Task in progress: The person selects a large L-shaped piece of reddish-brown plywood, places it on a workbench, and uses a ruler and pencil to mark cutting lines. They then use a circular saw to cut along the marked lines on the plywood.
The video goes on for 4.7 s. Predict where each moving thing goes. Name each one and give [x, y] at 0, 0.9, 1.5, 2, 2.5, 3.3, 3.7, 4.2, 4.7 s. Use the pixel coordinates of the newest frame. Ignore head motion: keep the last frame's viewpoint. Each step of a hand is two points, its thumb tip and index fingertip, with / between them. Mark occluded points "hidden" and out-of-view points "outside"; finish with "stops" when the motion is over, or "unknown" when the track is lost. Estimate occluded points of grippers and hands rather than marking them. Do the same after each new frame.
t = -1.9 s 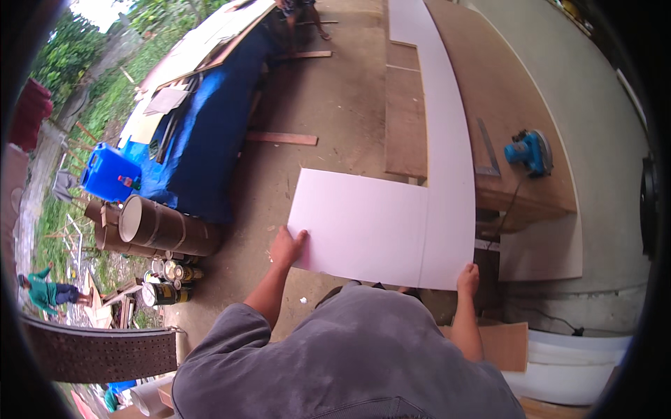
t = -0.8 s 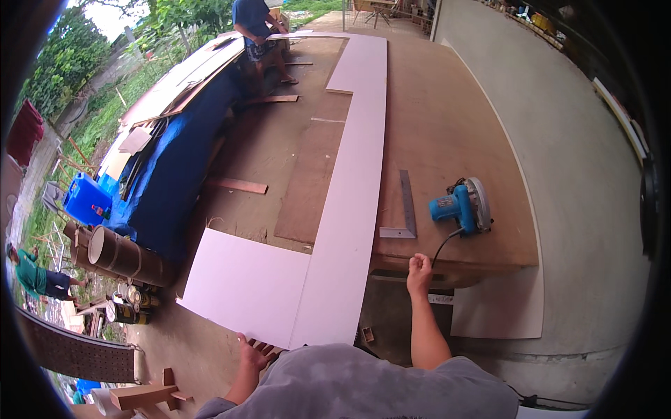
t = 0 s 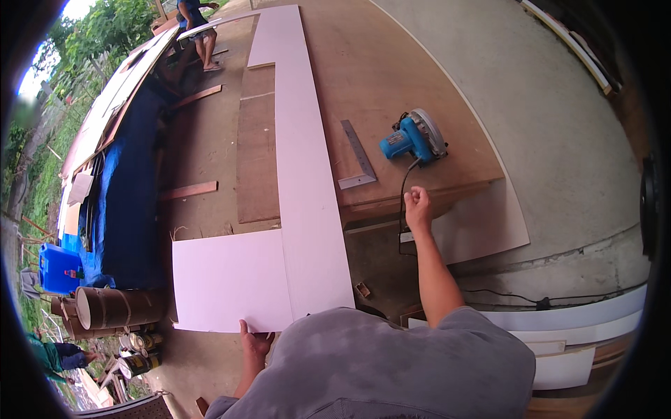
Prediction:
large pinkish-white L-shaped plywood panel: [310, 215] [307, 216] [309, 232] stops
blue circular saw: [416, 137] [429, 169] [411, 335] [323, 376] [284, 363] [278, 359] [278, 358] [279, 357] [284, 353]
left hand: [238, 320]/[255, 317] [254, 324]/[268, 326] [311, 342]/[305, 319] [298, 394]/[305, 363] [260, 368]/[264, 344] [272, 382]/[287, 358] [261, 366]/[267, 340] [265, 328]/[269, 320] [245, 371]/[252, 336]
right hand: [406, 194]/[412, 188] [438, 175]/[438, 166] [418, 362]/[427, 340] [320, 399]/[328, 386] [271, 381]/[280, 367] [264, 370]/[278, 356] [262, 371]/[273, 359] [259, 373]/[271, 359] [257, 373]/[266, 359]

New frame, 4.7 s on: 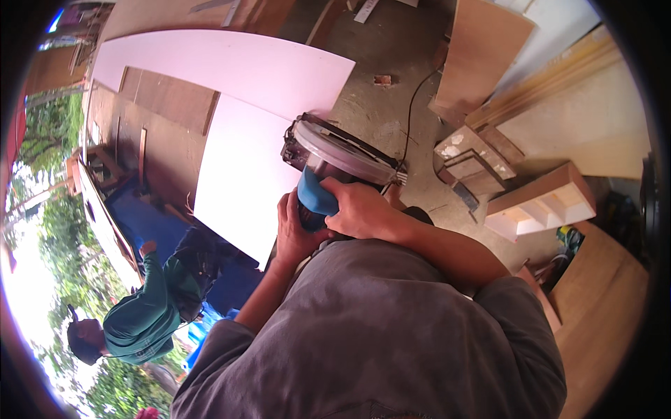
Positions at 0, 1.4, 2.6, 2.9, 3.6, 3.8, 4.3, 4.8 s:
left hand: [333, 231]/[294, 187] [293, 161]/[283, 150] [290, 160]/[280, 152] stops
right hand: [331, 215]/[324, 190] [332, 224]/[328, 200] [329, 221]/[330, 203] [328, 222]/[329, 203] [326, 228]/[326, 201] [326, 228]/[325, 201] [327, 222]/[326, 202] [326, 221]/[325, 201]

